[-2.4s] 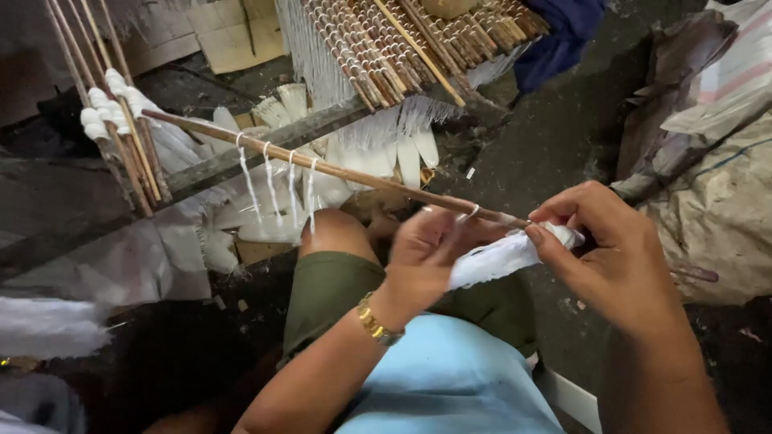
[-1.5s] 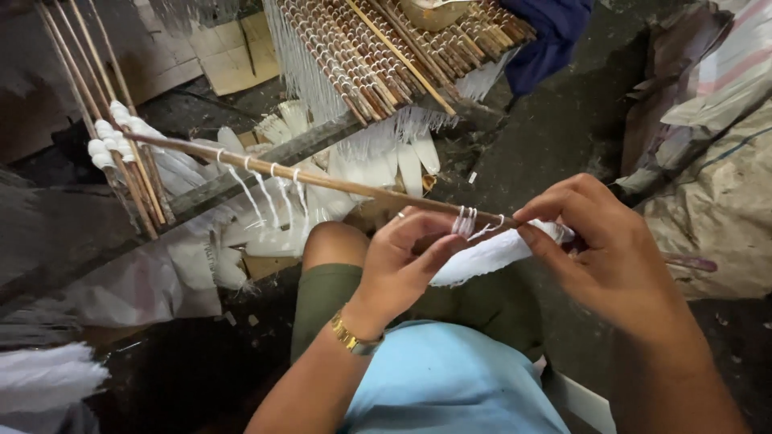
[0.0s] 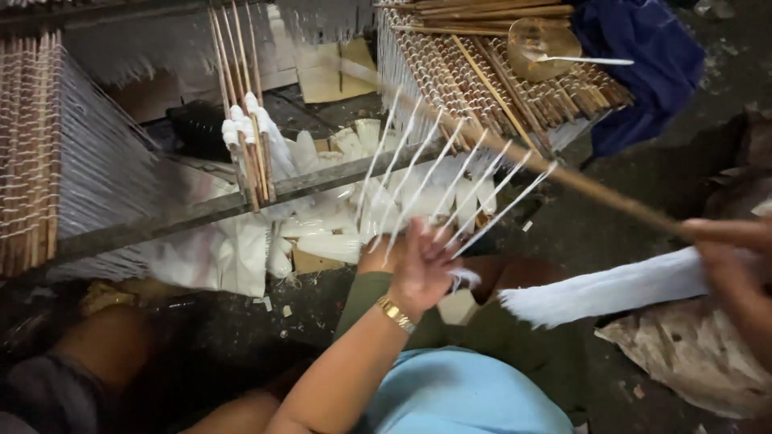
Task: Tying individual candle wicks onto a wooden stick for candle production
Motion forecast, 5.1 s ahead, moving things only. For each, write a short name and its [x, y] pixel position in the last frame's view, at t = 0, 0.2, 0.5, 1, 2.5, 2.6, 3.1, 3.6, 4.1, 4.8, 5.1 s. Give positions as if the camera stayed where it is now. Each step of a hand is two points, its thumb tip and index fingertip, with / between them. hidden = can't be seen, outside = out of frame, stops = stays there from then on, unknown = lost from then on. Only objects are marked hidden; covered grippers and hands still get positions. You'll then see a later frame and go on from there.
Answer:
wooden stick with hanging wicks: hidden [567, 167] [511, 232] [441, 236] [460, 194] [452, 194] [439, 207] [442, 201] [453, 198] [467, 188] [476, 186]
bundle of white wicks: hidden [618, 288] [609, 297] [595, 324] [591, 299] [601, 292] [592, 303] [603, 295] [579, 303] [565, 297] [574, 285]
left hand: [414, 219]/[424, 251] [391, 242]/[403, 259] [572, 282]/[585, 259] [564, 310]/[571, 283] [560, 260]/[564, 255] [586, 275]/[597, 269] [563, 262]/[581, 270] [588, 287]/[590, 282] [547, 264]/[548, 250] [447, 198]/[462, 217] [436, 189]/[442, 209]

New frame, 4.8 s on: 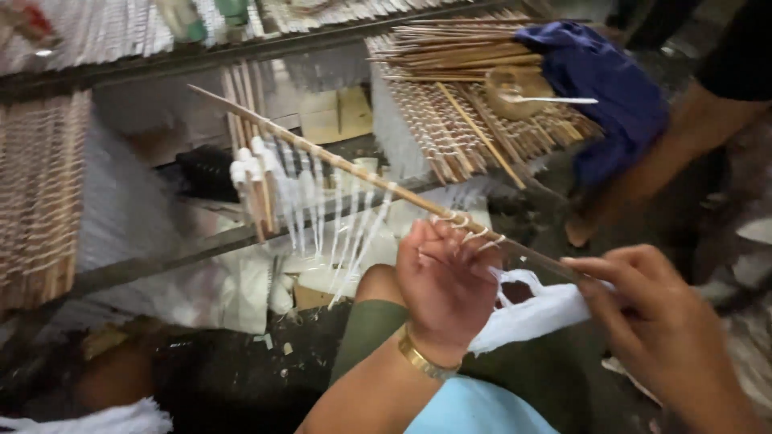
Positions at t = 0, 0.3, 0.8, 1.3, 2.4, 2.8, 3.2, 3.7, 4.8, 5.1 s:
wooden stick with hanging wicks: [446, 215] [457, 213] [525, 155] [423, 239] [384, 225] [390, 199] [371, 203] [379, 196] [361, 206] [374, 202]
bundle of white wicks: [540, 311] [550, 301] [613, 298] [569, 323] [585, 320] [569, 316] [560, 316] [567, 319] [560, 310] [553, 308]
left hand: [427, 223]/[440, 239] [416, 215]/[421, 231] [393, 266]/[405, 284] [560, 293]/[580, 280] [571, 313]/[583, 307] [542, 290]/[531, 277] [534, 284]/[538, 281] [564, 299]/[567, 296] [547, 286]/[557, 285] [517, 274]/[528, 264]
right hand: [586, 289]/[566, 265] [602, 281]/[588, 256] [707, 236]/[689, 215] [614, 326]/[589, 292] [596, 309]/[591, 289] [604, 296]/[599, 282] [590, 291]/[611, 292] [575, 295]/[599, 291] [589, 290]/[580, 274] [599, 292]/[581, 267]

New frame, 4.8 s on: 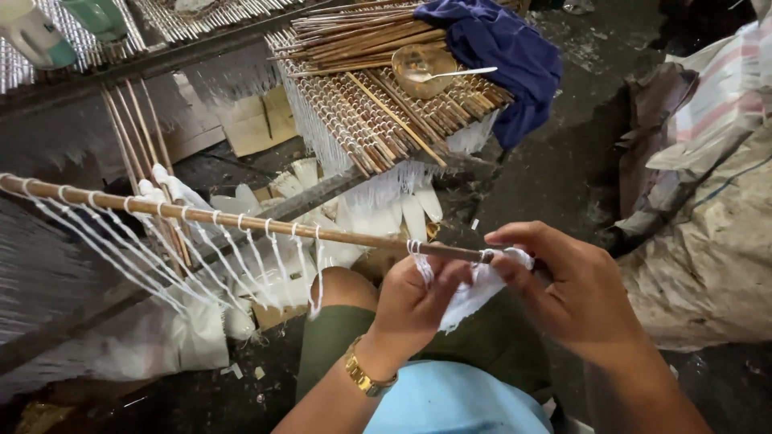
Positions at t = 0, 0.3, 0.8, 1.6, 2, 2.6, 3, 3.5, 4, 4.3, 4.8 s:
wooden stick with hanging wicks: [259, 224] [272, 218] [270, 216] [298, 198] [314, 145] [269, 184] [268, 186] [256, 190] [202, 241] [204, 258] [231, 243]
bundle of white wicks: [480, 286] [473, 286] [485, 284] [476, 267] [510, 263] [485, 259] [492, 263] [478, 285] [572, 253] [679, 287] [500, 320]
left hand: [463, 265]/[476, 261] [433, 260]/[443, 247] [407, 256]/[401, 258] [357, 228]/[368, 249] [345, 283]/[369, 303] [471, 251]/[479, 246] [480, 265]/[472, 256] [459, 257]/[465, 236] [345, 255]/[358, 244] [311, 257]/[326, 249] [396, 258]/[411, 249]
right hand: [501, 261]/[493, 246] [509, 261]/[490, 240] [518, 259]/[505, 254] [503, 247]/[497, 240] [547, 201]/[543, 193] [505, 239]/[499, 226] [505, 243]/[496, 232] [501, 249]/[486, 239] [690, 246]/[686, 226] [571, 283]/[572, 268] [522, 237]/[507, 222]

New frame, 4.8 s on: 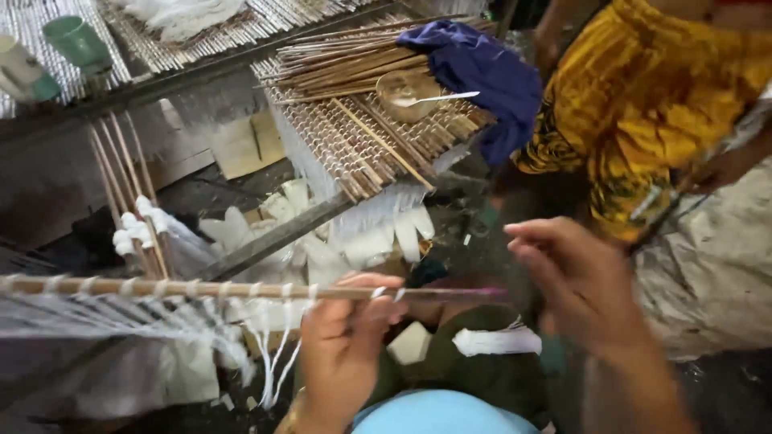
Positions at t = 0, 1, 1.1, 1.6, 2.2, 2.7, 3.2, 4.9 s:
wooden stick with hanging wicks: [211, 289] [200, 230] [203, 231] [206, 231] [194, 206] [226, 44] [192, 32] hidden
left hand: [383, 296]/[398, 284] [422, 285]/[434, 282] [435, 290]/[446, 284] [420, 283]/[431, 280] [378, 257]/[392, 282] [351, 290]/[368, 304] [365, 309]/[376, 317] unknown
right hand: [510, 265]/[495, 249] [467, 274]/[471, 263] [464, 283]/[468, 264] [461, 280]/[476, 268] [478, 278]/[456, 257] [471, 115]/[435, 91] [343, 12]/[369, 25] [354, 75]/[349, 67]

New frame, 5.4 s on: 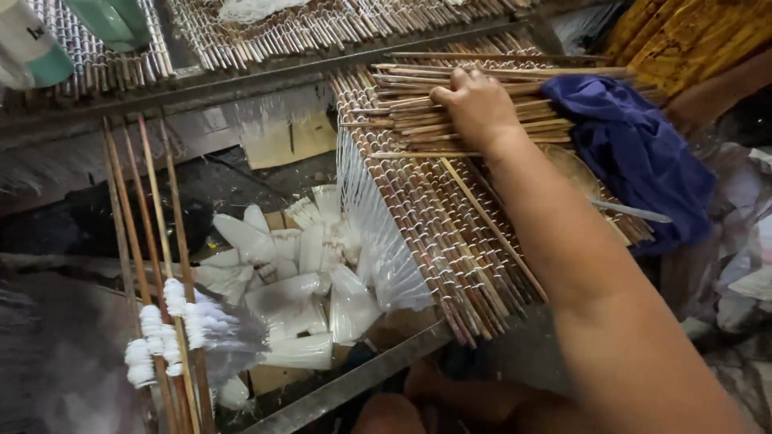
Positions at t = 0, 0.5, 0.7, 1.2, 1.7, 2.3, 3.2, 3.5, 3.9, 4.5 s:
bare wooden stick: hidden [745, 260] outside outside outside outside outside outside outside outside
right hand: [454, 103]/[432, 94] [582, 244]/[548, 213] outside outside outside outside outside outside outside outside

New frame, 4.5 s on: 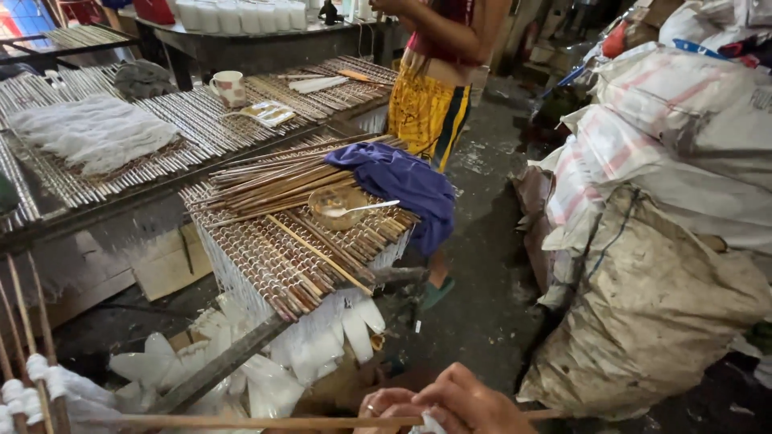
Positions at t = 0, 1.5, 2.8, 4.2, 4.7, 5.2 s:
bundle of white wicks: [428, 424] [458, 423] [440, 420] [433, 424] [452, 416] [444, 423]
bare wooden stick: [338, 423] [378, 400] [362, 394] [345, 406] [350, 398] [355, 401]
left hand: [421, 416]/[423, 411] [403, 409]/[395, 411] [370, 396]/[382, 389] [388, 405]/[396, 399] [423, 424]/[429, 419] [405, 412]/[398, 394]
right hand: [428, 401]/[413, 398] [439, 398]/[443, 408] [428, 402]/[421, 396] [432, 406]/[421, 400] [437, 401]/[432, 397] [432, 396]/[436, 401]

